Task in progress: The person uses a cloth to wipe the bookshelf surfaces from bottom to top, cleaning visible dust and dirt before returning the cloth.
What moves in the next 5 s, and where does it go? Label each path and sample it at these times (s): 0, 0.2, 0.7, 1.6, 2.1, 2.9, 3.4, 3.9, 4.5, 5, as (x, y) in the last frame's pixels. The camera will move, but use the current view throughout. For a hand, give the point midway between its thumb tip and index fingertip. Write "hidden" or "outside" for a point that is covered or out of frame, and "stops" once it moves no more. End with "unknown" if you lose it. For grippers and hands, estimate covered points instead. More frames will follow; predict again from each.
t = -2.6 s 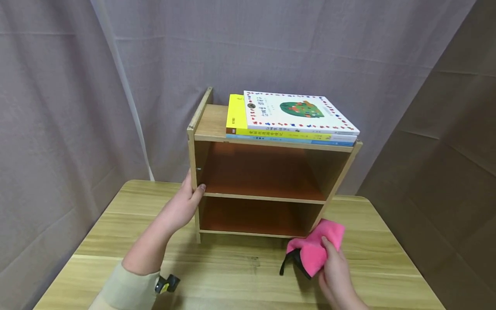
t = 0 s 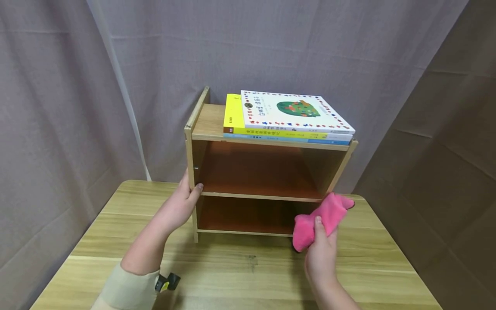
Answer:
pink cloth with black trim: (322, 220) (324, 215) (324, 211) (312, 209) (312, 208) (307, 207) (307, 207) (305, 206) (299, 205) (293, 205)
left hand: (208, 169) (208, 170) (203, 171) (203, 118) (205, 121) stops
right hand: (330, 210) (327, 206) (323, 208) (301, 211) (300, 212) (294, 215) (295, 216) (294, 218) (286, 219) (279, 218)

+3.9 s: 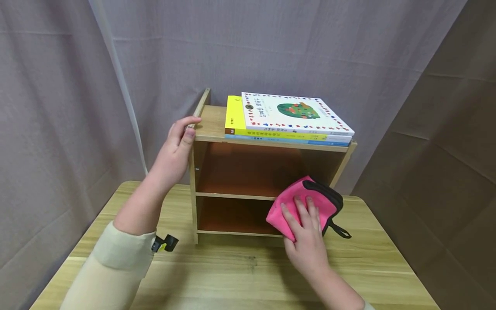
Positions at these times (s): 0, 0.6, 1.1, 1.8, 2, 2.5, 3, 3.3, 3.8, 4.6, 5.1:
pink cloth with black trim: (305, 207) (299, 206) (293, 205) (281, 204) (278, 203) (269, 203) (261, 202) (256, 201) (246, 201) (232, 199) (225, 199)
right hand: (294, 218) (286, 219) (279, 218) (268, 218) (264, 217) (255, 216) (247, 216) (242, 216) (234, 215) (219, 214) (212, 213)

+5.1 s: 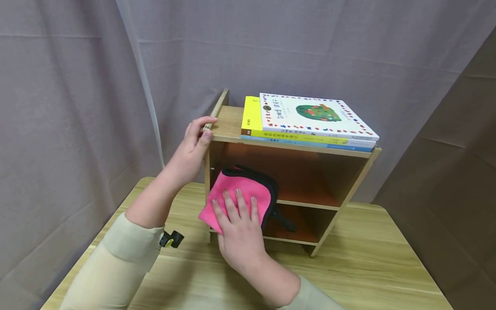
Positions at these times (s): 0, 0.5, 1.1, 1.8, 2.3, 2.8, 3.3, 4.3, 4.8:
pink cloth with black trim: (239, 200) (232, 199) (226, 205) (221, 217) (221, 221) (223, 229) (225, 232) (227, 232) (231, 232)
right hand: (226, 213) (219, 213) (213, 219) (212, 227) (214, 230) (219, 242) (227, 246) (228, 245) (237, 242)

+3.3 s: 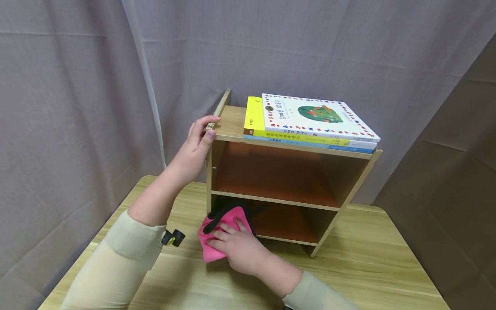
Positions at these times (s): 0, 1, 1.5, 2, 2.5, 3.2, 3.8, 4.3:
pink cloth with black trim: (226, 231) (228, 231) (232, 231) (240, 238) (248, 236) (275, 201) (294, 173) (296, 165)
right hand: (228, 244) (229, 244) (238, 241) (247, 249) (252, 250) (276, 220) (296, 191) (304, 166)

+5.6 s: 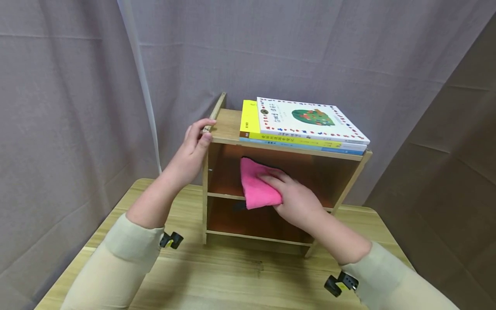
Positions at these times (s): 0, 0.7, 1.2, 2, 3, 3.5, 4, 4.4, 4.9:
pink cloth with black trim: (260, 183) (271, 178) (262, 186) (269, 186) (310, 180) (319, 181) (318, 182) (316, 182) (317, 177)
right hand: (272, 189) (286, 175) (279, 187) (284, 185) (322, 176) (333, 179) (335, 180) (333, 179) (322, 184)

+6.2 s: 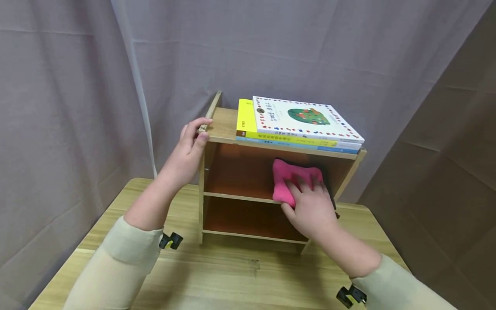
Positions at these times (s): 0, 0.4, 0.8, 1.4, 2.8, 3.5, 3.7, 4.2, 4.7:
pink cloth with black trim: (299, 183) (299, 182) (299, 182) (297, 182) (272, 181) (260, 181) (255, 181) (246, 181) (235, 181)
right hand: (292, 190) (290, 190) (289, 190) (287, 189) (261, 188) (249, 188) (245, 189) (237, 189) (225, 191)

